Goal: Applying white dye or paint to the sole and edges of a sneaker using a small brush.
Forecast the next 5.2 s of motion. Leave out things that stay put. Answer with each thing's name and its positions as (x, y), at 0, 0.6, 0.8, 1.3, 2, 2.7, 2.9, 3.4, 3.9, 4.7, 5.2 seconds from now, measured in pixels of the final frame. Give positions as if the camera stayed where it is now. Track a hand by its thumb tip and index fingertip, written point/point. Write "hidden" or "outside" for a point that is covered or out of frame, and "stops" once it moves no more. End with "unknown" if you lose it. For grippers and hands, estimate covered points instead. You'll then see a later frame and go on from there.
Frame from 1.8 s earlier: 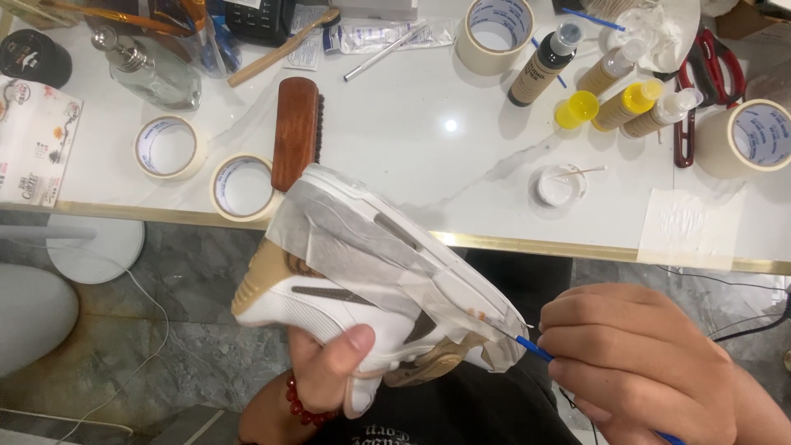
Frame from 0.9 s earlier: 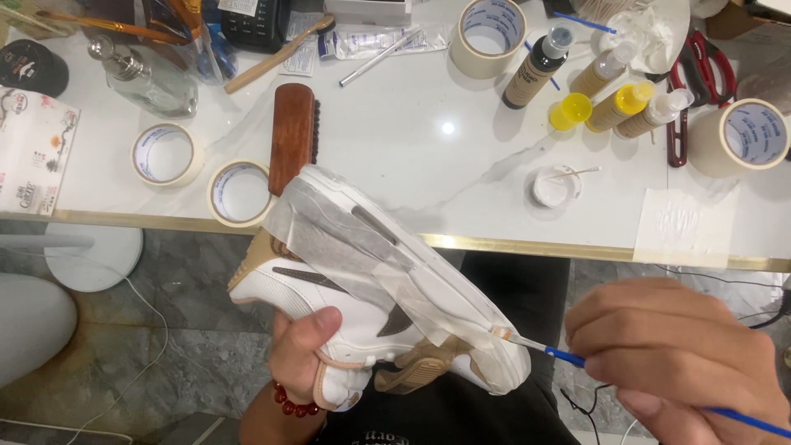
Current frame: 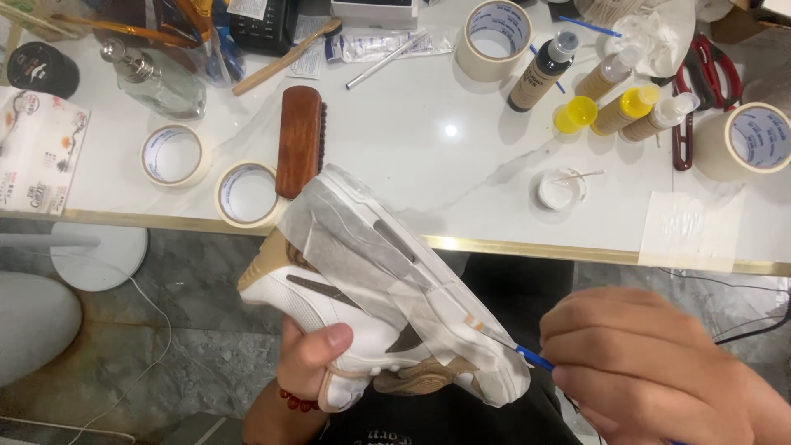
small blue-handled paintbrush: (575, 381) (635, 376) (632, 358) (592, 405) (579, 395) (604, 389) (573, 407) (560, 401) (571, 416) (593, 417) (638, 375)
left hand: (340, 332)/(358, 274) (333, 320)/(358, 261) (344, 325)/(360, 263) (337, 326)/(356, 263) (354, 330)/(371, 271) (364, 328)/(384, 278) (354, 329)/(379, 271) (363, 330)/(390, 287) (358, 312)/(385, 276) (323, 293)/(351, 249) (357, 324)/(388, 284)
right hand: (569, 403)/(560, 370) (593, 367)/(581, 351) (580, 338)/(560, 324) (563, 417)/(577, 389) (564, 414)/(564, 382) (569, 402)/(555, 373) (551, 426)/(553, 391) (541, 409)/(548, 387) (548, 433)/(550, 401) (569, 438)/(582, 407) (566, 358)/(557, 348)

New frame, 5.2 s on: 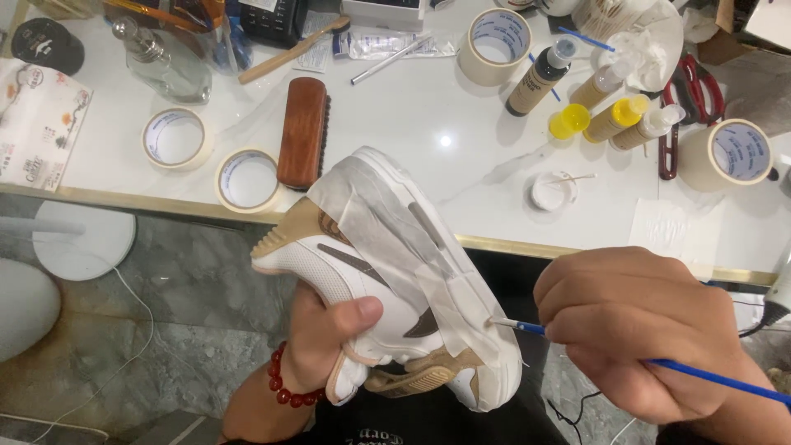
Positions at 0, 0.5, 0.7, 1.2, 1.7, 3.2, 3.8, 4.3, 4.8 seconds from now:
white and tan sneaker with masking tape: (389, 284) (388, 280) (384, 278) (382, 277) (390, 276) (429, 223) (432, 231) (432, 236) (427, 246)
small blue-handled paintbrush: (637, 356) (627, 353) (586, 373) (572, 373) (584, 374) (599, 354) (609, 371) (555, 402) (624, 346)
left hand: (363, 308)/(393, 273) (379, 335)/(398, 280) (373, 322)/(391, 277) (362, 311)/(384, 269) (345, 282)/(375, 242) (404, 215)/(433, 147) (403, 215)/(438, 154) (406, 228)/(438, 166) (408, 232)/(438, 168)
right hand: (568, 342)/(560, 331) (575, 334)/(556, 315) (566, 373)/(555, 354) (554, 375)/(543, 353) (558, 360)/(542, 340) (583, 342)/(581, 319) (568, 359)/(561, 342) (533, 393)/(543, 379) (583, 323)/(579, 315)

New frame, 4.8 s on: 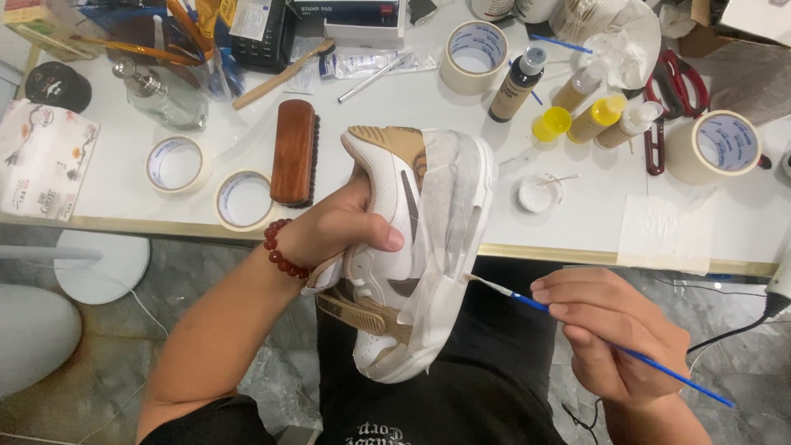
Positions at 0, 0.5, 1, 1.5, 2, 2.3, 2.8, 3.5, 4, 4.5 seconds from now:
white and tan sneaker with masking tape: (412, 251) (411, 244) (400, 258) (363, 242) (369, 244) (373, 239) (376, 220) (312, 290) (318, 306) (301, 348)
small blue-handled paintbrush: (596, 336) (550, 395) (655, 299) (603, 223) (581, 206) (572, 195) stops
white hair dryer with gold rim: (782, 279) (782, 279) (782, 279) (782, 279) (782, 279) (782, 279) outside (551, 298) (530, 337) (476, 385)
left hand: (389, 237)/(420, 175) (387, 220)/(418, 185) (380, 240)/(409, 192) (337, 262)/(349, 225) (337, 261)/(353, 222) (338, 251)/(353, 217) (345, 249)/(354, 200) (319, 341)/(303, 285) (324, 355)/(317, 296) (328, 402)/(336, 359)
right hand: (562, 316)/(557, 309) (517, 382)/(516, 364) (630, 286)/(624, 276) (599, 230)/(607, 218) (560, 235)/(579, 208) (559, 255)/(591, 219) outside (567, 318)/(609, 296) (559, 325)/(587, 305) (550, 346)/(563, 345)

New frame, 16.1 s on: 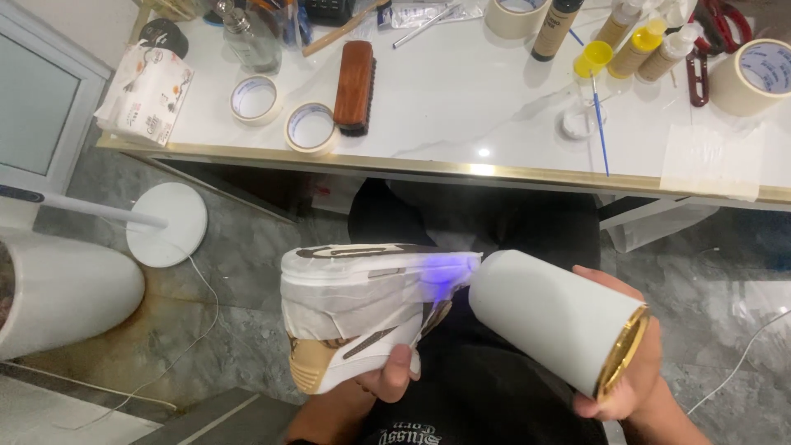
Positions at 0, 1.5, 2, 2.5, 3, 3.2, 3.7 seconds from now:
white and tan sneaker with masking tape: (365, 311) (364, 296) (358, 314) (353, 328) (369, 331) (363, 332) (356, 325)
white hair dryer with gold rim: (559, 321) (578, 320) (557, 319) (540, 335) (539, 353) (536, 337) (545, 345)
left hand: (405, 353)/(419, 300) (347, 325)/(348, 278) (375, 356)/(376, 306) (406, 360)/(404, 367) (426, 374)/(384, 293) (416, 373)/(363, 291) (394, 362)/(384, 322)
right hand: (577, 411)/(591, 282) (617, 397)/(597, 279) (587, 402)/(588, 278) (575, 427)/(574, 287) (568, 444)/(566, 305) (566, 430)/(571, 291) (561, 427)/(583, 303)

